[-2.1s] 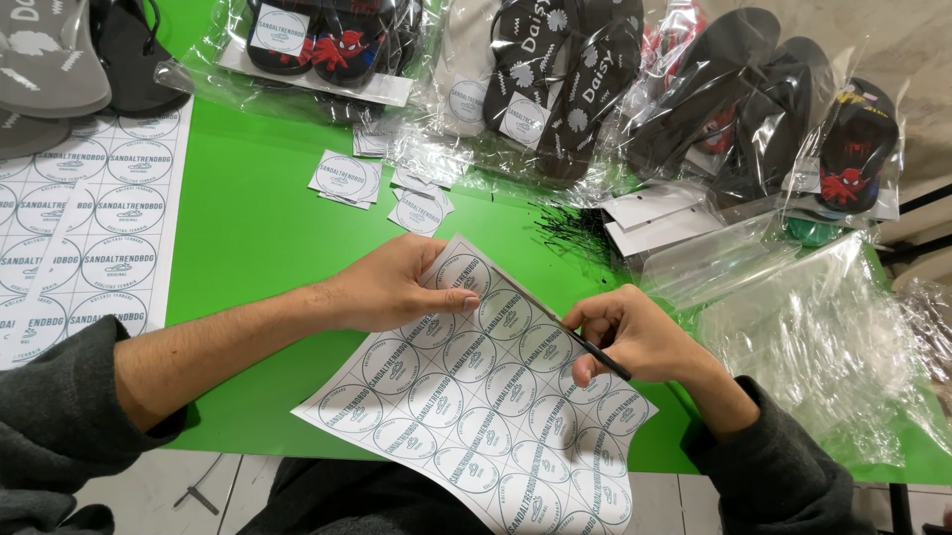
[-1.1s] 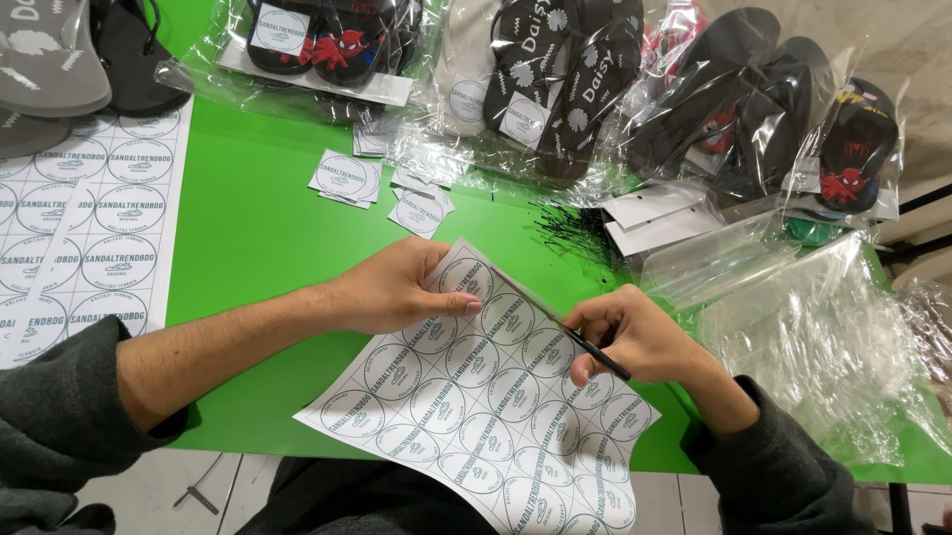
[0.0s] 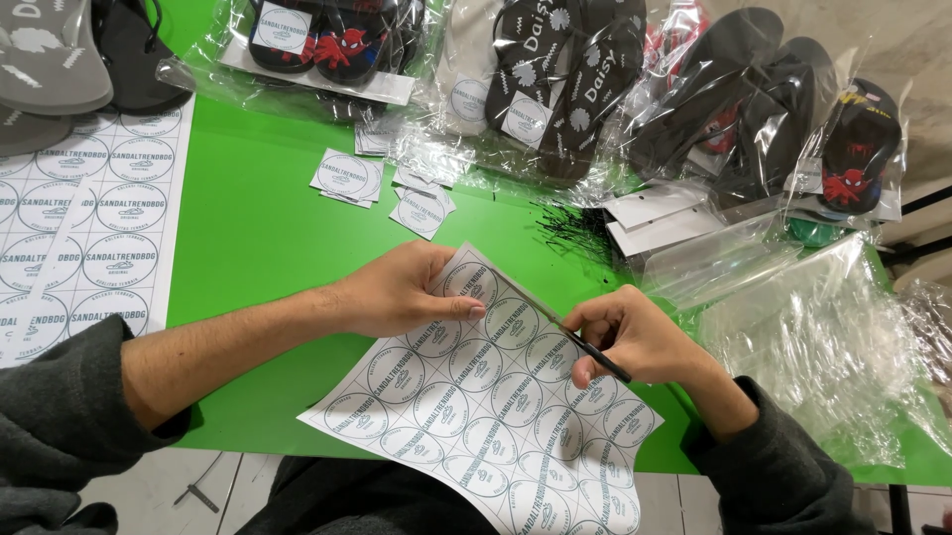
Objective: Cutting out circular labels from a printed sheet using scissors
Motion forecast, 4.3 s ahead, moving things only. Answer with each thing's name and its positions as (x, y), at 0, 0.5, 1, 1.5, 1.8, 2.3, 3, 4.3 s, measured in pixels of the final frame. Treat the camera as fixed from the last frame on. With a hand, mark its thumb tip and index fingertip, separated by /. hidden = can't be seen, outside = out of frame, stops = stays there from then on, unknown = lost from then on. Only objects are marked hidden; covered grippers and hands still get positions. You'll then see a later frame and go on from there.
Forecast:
left hand: (478, 310)/(465, 310) (479, 310)/(467, 310) (478, 308)/(464, 310) (479, 309)/(465, 310) (472, 290)/(457, 306) (476, 293)/(461, 311) (478, 296)/(461, 313) (480, 302)/(461, 316)

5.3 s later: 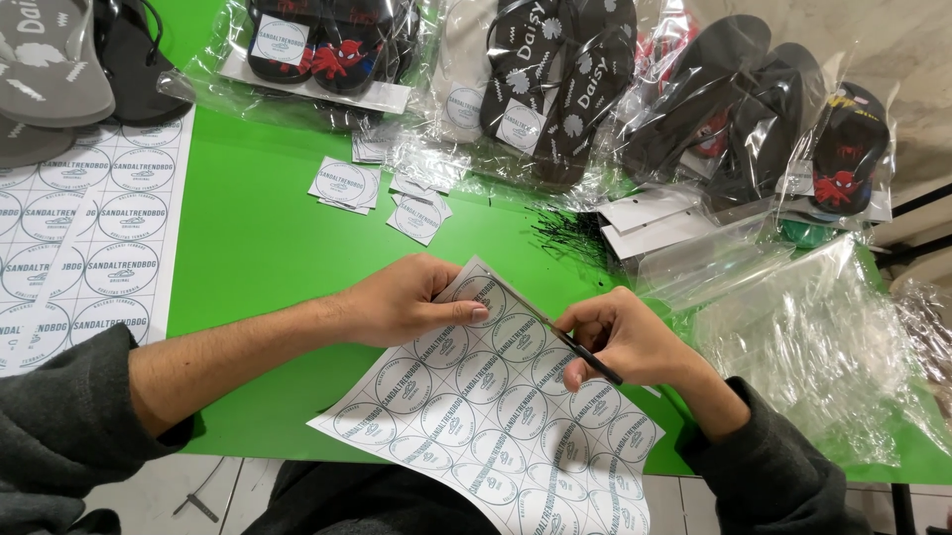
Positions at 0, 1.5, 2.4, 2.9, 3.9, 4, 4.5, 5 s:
printed label sheet: (495, 415) (497, 417) (498, 419) (498, 419) (493, 419) (493, 419) (484, 408) (496, 356)
black-handled scissors: (561, 334) (558, 336) (557, 337) (557, 337) (555, 335) (555, 335) (568, 312) (626, 264)
left hand: (476, 309)/(457, 325) (482, 317)/(459, 331) (485, 323)/(458, 336) (486, 323)/(459, 336) (488, 324)/(459, 336) (487, 324)/(460, 336) (482, 300)/(466, 317) (465, 256)/(466, 268)
right hand: (556, 390)/(554, 355) (552, 391)/(549, 356) (550, 396)/(547, 356) (552, 392)/(550, 355) (550, 392)/(554, 358) (550, 389)/(554, 356) (549, 364)/(554, 330) (578, 301)/(593, 275)

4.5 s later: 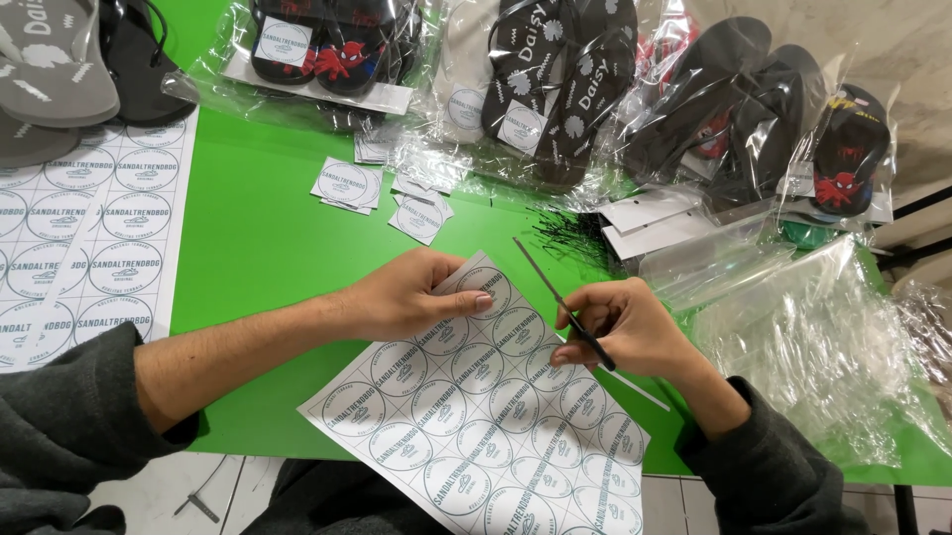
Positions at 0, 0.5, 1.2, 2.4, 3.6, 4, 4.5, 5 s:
printed label sheet: (485, 407) (496, 355) (516, 269) (412, 299) (429, 296) (436, 294) (413, 295) (420, 297)
black-handled scissors: (568, 312) (627, 264) (691, 222) (644, 240) (613, 268) (637, 332) (643, 417) (642, 404)
left hand: (483, 299)/(467, 316) (466, 256)/(467, 267) (376, 133)/(450, 163) (393, 201)/(403, 201) (429, 200)/(438, 199) (446, 214)/(428, 218) (433, 215)/(394, 192) (442, 214)/(403, 196)
right hand: (550, 363)/(554, 330) (578, 301)/(594, 274) (616, 260)/(643, 245) (594, 288)/(610, 261) (583, 313)/(594, 281) (614, 378)/(627, 346) (634, 470)/(648, 446) (630, 452)/(649, 427)

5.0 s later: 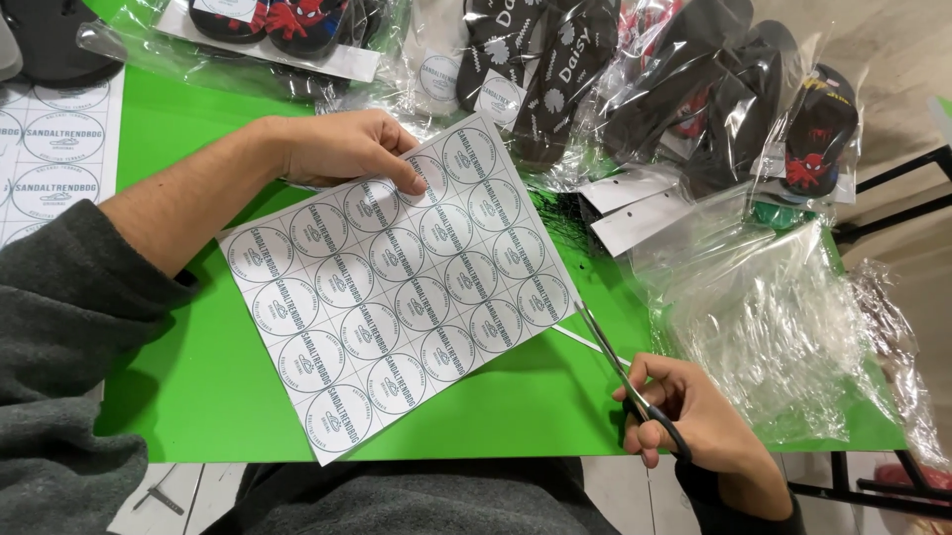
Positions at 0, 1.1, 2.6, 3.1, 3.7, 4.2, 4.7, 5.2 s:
printed label sheet: (402, 282) (403, 280) (400, 280) (399, 281) (393, 292) (383, 286) (383, 278) (382, 276)
black-handled scissors: (631, 386) (629, 382) (624, 378) (623, 376) (619, 378) (609, 378) (607, 366) (608, 366)
left hand: (424, 193)/(380, 173) (422, 191)/(419, 199) (424, 192)/(396, 191) (422, 193)/(408, 195) (423, 202)/(414, 203) (410, 202)/(411, 196) (405, 202)/(374, 145) (409, 204)/(370, 181)
right hand: (620, 435)/(637, 409) (617, 433)/(638, 403) (623, 421)/(633, 399) (615, 420)/(634, 396) (606, 422)/(629, 401) (598, 424)/(621, 403) (590, 408)/(617, 392) (591, 409)/(619, 391)

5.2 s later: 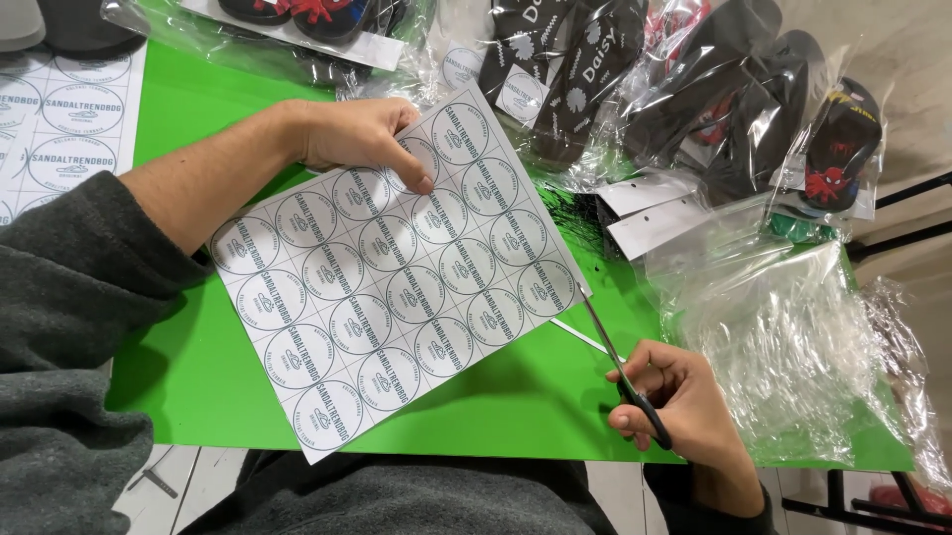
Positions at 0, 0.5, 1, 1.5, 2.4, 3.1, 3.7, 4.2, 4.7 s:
left hand: (429, 196)/(391, 170) (431, 197)/(410, 191) (432, 197)/(394, 180) (432, 199)/(423, 198) (439, 195)/(437, 194) (440, 200)/(408, 172) (440, 199)/(423, 187) (442, 206)/(448, 204) (445, 207)/(453, 203)

